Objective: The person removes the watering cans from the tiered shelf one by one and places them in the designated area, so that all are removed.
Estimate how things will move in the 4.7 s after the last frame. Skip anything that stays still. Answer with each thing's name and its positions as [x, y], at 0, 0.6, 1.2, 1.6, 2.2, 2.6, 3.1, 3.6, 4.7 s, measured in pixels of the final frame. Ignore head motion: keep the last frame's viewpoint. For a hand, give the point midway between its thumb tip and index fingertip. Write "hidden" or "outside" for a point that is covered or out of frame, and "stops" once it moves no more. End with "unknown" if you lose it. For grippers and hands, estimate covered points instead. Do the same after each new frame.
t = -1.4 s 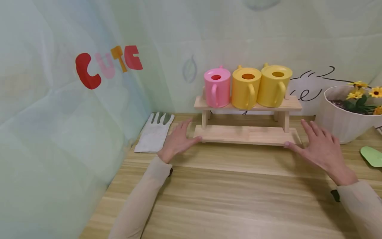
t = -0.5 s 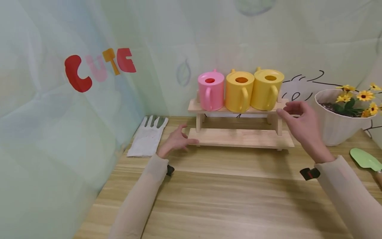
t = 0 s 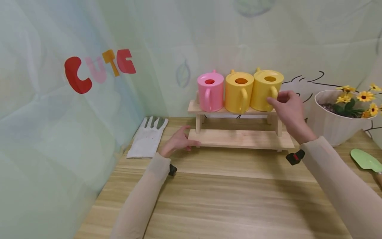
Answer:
light yellow watering can: [266, 90] [266, 90] [266, 91] [271, 92] [283, 99] [291, 110] [294, 129] [294, 142] [287, 156]
right hand: [264, 96] [257, 94] [263, 96] [268, 97] [282, 106] [291, 120] [294, 141] [295, 155] [287, 168]

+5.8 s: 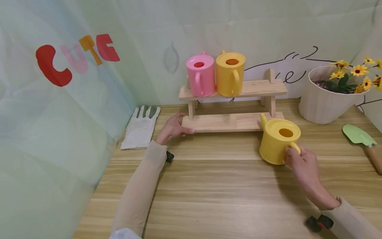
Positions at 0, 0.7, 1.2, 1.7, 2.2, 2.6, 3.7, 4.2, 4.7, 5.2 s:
right hand: [280, 153] [279, 159] [274, 158] [278, 154] [288, 146] [283, 127] [238, 86] [230, 81] [225, 81] [224, 83]

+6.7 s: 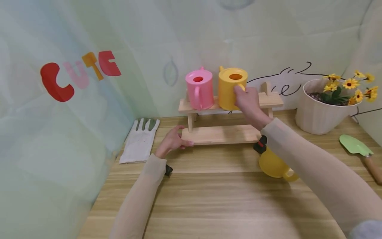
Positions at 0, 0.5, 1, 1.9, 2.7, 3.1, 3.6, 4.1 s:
golden yellow watering can: [232, 89] [238, 91] [241, 100] [246, 121] [245, 144] [245, 150] [246, 154] [246, 156]
right hand: [227, 93] [235, 98] [242, 109] [247, 133] [247, 159] [246, 163] [245, 168] [245, 171]

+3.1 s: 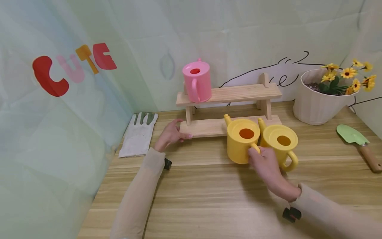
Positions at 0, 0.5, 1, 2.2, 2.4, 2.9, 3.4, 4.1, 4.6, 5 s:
golden yellow watering can: [243, 141] [243, 145] [244, 147] [244, 149] stops
right hand: [244, 155] [243, 159] [243, 162] [238, 165] [238, 163] [243, 161] [248, 156] [242, 137] [231, 114] [220, 99]

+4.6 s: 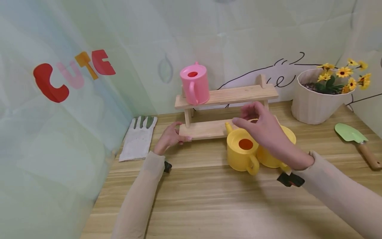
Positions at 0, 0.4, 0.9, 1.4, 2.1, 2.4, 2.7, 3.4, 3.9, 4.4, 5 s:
pink watering can: [195, 84] [195, 84] [195, 84] [195, 84] [195, 84] [195, 84] [195, 84] [195, 84] [197, 84] [198, 85] [200, 92]
right hand: [229, 115] [217, 101] [202, 93] [189, 92] [181, 94] [180, 95] [179, 95] [180, 90] [185, 89] [187, 91] [193, 101]

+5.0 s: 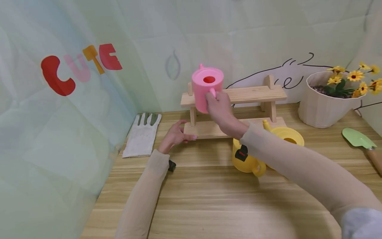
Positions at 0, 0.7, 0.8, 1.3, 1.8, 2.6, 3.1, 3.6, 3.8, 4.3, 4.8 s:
pink watering can: [208, 90] [210, 109] [210, 112] [211, 130] [212, 144] [212, 152] stops
right hand: [201, 100] [205, 122] [205, 126] [208, 146] [207, 160] [208, 168] [208, 169] [208, 171] [207, 172] [206, 173] [218, 171]

